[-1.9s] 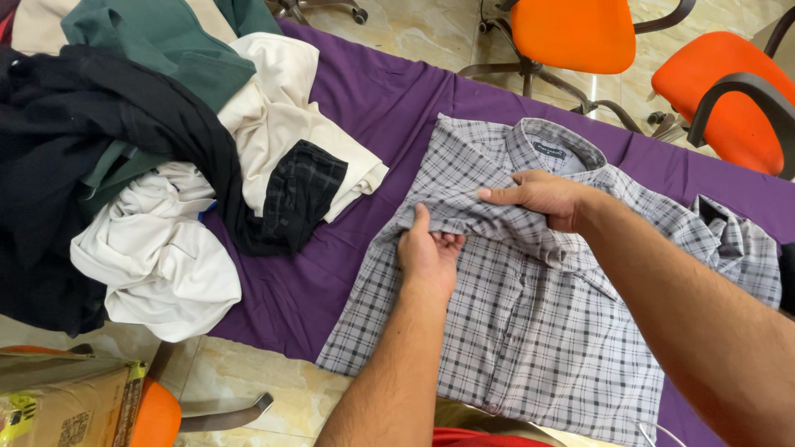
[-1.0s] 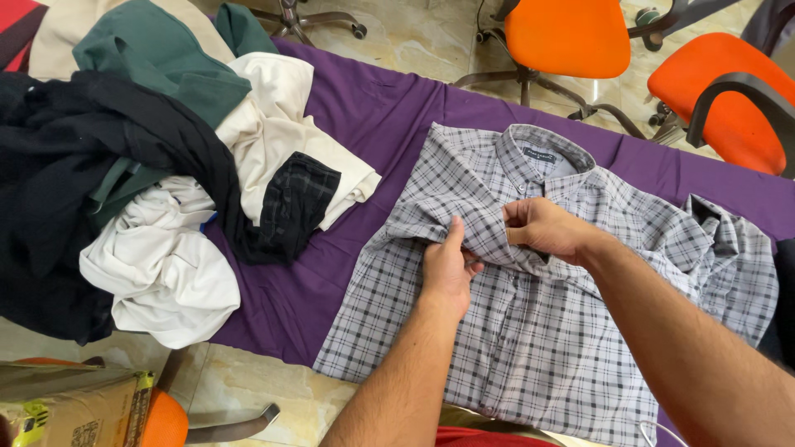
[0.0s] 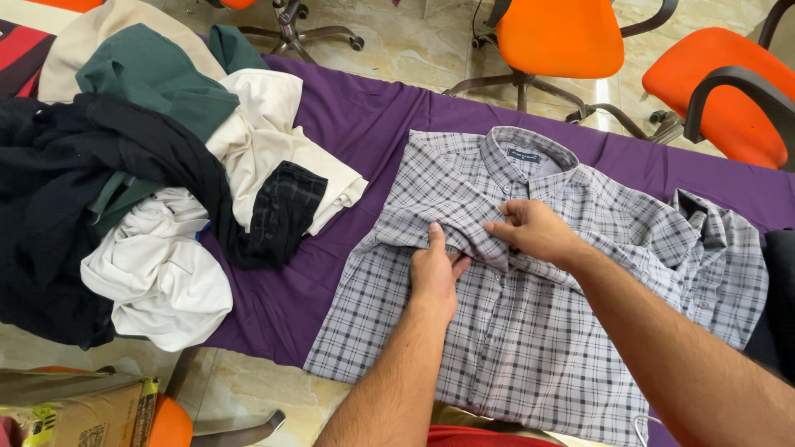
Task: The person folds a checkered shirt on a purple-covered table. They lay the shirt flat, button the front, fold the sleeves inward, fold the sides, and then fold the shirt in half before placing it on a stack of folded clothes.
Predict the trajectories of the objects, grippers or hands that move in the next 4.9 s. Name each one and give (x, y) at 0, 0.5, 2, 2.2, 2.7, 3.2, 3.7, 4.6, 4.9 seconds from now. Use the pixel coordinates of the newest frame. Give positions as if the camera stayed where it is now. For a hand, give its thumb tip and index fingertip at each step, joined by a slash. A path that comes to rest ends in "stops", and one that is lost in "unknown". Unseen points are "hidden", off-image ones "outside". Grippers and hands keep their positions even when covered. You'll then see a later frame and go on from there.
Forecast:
gray checkered shirt: (512, 283) (510, 283) (517, 271) (515, 272) (523, 278) (523, 272) (553, 276) (560, 280) (568, 283)
left hand: (431, 227)/(453, 238) (416, 226)/(435, 230) (476, 240)/(462, 241) (491, 243)/(473, 236) (488, 260)/(480, 253) (514, 285)/(513, 281) (568, 314)/(561, 303) (616, 409)/(585, 358) (591, 380)/(578, 367)
right hand: (489, 224)/(497, 228) (497, 275)/(509, 259) (617, 232)/(614, 248) (569, 278)/(582, 261) (614, 299)/(594, 305) (611, 300)/(585, 309) (600, 311)/(569, 314) (616, 318)/(593, 305) (648, 434)/(609, 343)

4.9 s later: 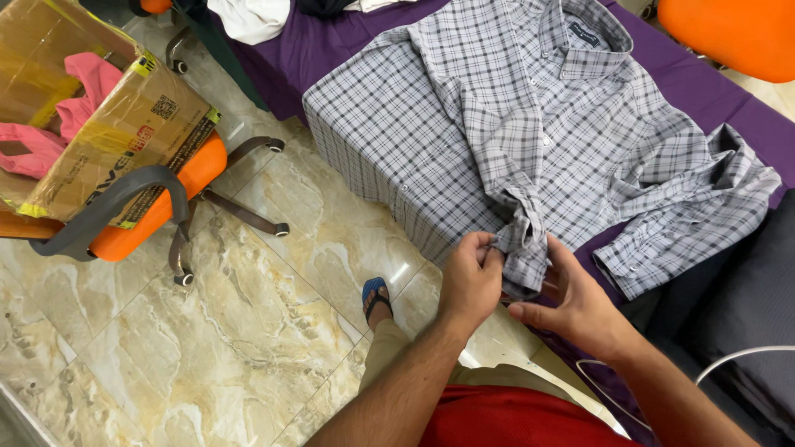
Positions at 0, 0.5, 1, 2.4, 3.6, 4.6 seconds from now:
gray checkered shirt: (519, 147) (519, 155) (513, 163) (520, 162) (490, 153) (493, 156)
left hand: (498, 252)/(497, 245) (543, 280)/(495, 228) (553, 258)/(521, 220) (513, 284)/(484, 280) (447, 130)/(440, 143) (490, 135)/(486, 96)
right hand: (515, 304)/(534, 231) (540, 285)/(533, 262) (565, 272)/(566, 242) (551, 287)/(546, 272) (491, 131)/(521, 113) (451, 190)/(477, 154)

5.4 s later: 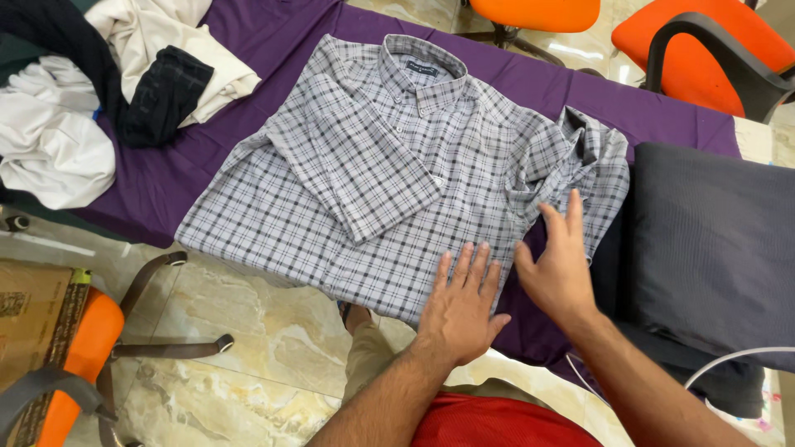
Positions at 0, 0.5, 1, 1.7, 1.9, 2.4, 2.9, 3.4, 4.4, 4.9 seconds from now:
gray checkered shirt: (397, 186) (402, 186) (383, 188) (376, 187) (384, 187) (366, 198) (331, 193) (324, 187) (393, 207) (383, 200)
left hand: (507, 315)/(495, 261) (530, 282)/(517, 242) (525, 252)/(506, 223) (474, 233)/(464, 218) (468, 251)/(456, 212) (405, 242)/(407, 201) (304, 218)/(340, 200) (281, 211)/(329, 196) (445, 177)/(440, 163) (480, 155)/(471, 166)
right hand: (517, 244)/(545, 203) (556, 249)/(567, 227) (552, 220)/(583, 205) (511, 201)/(495, 201) (469, 215)/(459, 218) (461, 192)/(454, 191) (374, 191)/(375, 180) (368, 228)/(381, 213) (500, 230)/(503, 255) (502, 212)/(474, 198)

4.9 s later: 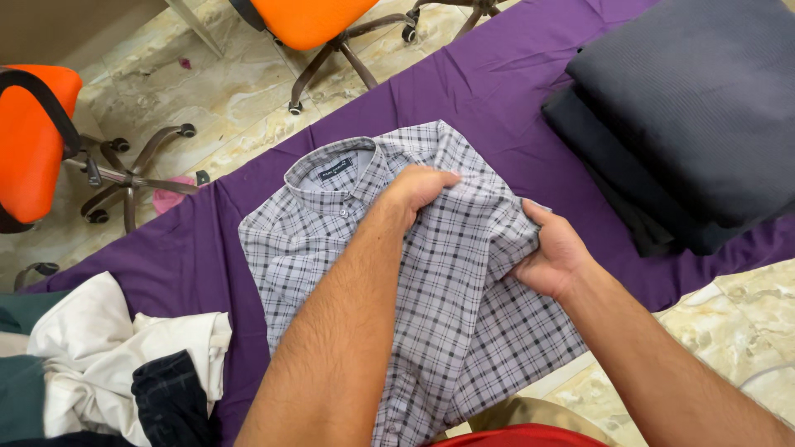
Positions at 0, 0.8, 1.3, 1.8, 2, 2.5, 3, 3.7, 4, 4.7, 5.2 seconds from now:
gray checkered shirt: (416, 279) (417, 278) (420, 284) (395, 309) (399, 322) (369, 346) (361, 375) (404, 336) (402, 349) (398, 331) (405, 291)
left hand: (455, 167)/(450, 179) (446, 138)/(434, 99) (410, 261)/(396, 236) (405, 380)/(376, 336) (401, 399)/(367, 348) (395, 423)/(393, 369) (383, 384)/(388, 338) (389, 398)/(399, 370) (385, 397)/(395, 363) (375, 362)/(379, 316) (436, 222)/(425, 203)
right hand: (528, 196)/(486, 204) (510, 220)/(500, 205) (530, 262)/(529, 253) (483, 330)/(485, 318) (471, 363)/(480, 354) (444, 399)/(439, 371) (462, 353)/(467, 308) (469, 327)/(498, 287) (465, 343)/(504, 299) (453, 387)/(431, 362) (482, 271)/(471, 276)

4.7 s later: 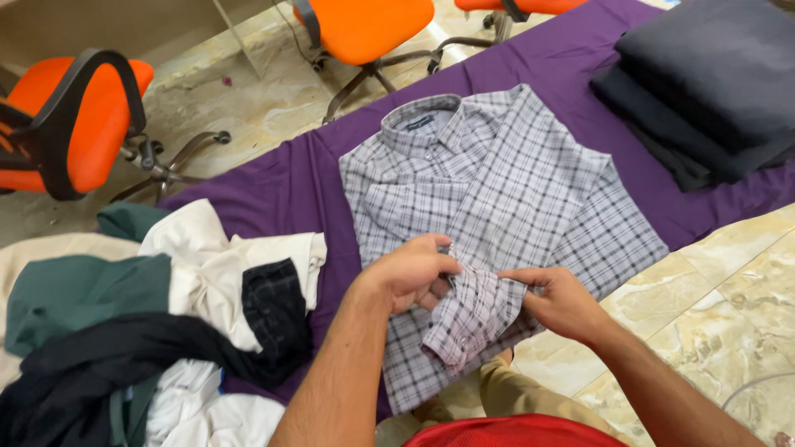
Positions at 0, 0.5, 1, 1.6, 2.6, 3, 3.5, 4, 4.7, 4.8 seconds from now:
gray checkered shirt: (484, 230) (480, 209) (481, 216) (481, 209) (492, 206) (496, 202) (492, 210) (498, 222) (516, 231) (515, 238)
left hand: (459, 263)/(450, 238) (500, 160)/(485, 150) (492, 187)/(470, 167) (502, 213)/(482, 179) (512, 233)/(492, 189) (530, 234)/(502, 187) (462, 297)/(417, 269) (424, 357)/(370, 359) (429, 374)/(413, 374) (439, 385)/(425, 382)
right hand: (521, 296)/(497, 279) (545, 196)/(530, 207) (543, 199)/(528, 207) (540, 215)/(532, 220) (510, 230)/(495, 189) (531, 154)/(545, 115) (597, 208)/(621, 166) (630, 244)/(690, 231) (641, 277)/(634, 267) (642, 276)/(635, 267)

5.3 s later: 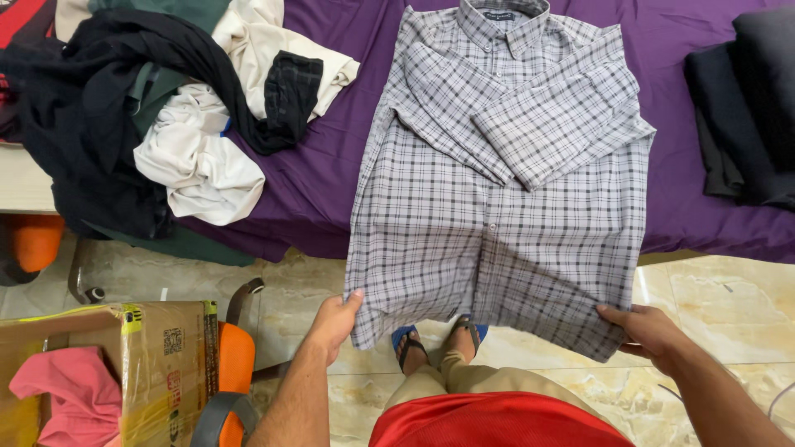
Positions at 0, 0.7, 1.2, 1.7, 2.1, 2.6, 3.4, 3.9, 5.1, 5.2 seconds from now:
gray checkered shirt: (499, 174) (490, 160) (521, 124) (510, 125) (509, 125) (502, 124) (506, 128) (508, 126) (500, 94) (498, 96)
left hand: (361, 292)/(367, 307) (337, 232)/(356, 219) (387, 96)/(400, 83) (418, 100)/(397, 76) (427, 75)/(417, 66) (412, 42)/(399, 26) (495, 55)/(491, 38) (487, 48)/(490, 48) (484, 32)/outside (488, 70)/(486, 33)
right hand: (603, 308)/(606, 319) (703, 245)/(684, 220) (692, 113)/(674, 111) (619, 134)/(630, 144) (626, 115)/(636, 114) (650, 91)/(652, 98) (546, 56)/(548, 52) (549, 52)/(555, 50) (536, 23)/outside (542, 55)/(563, 18)

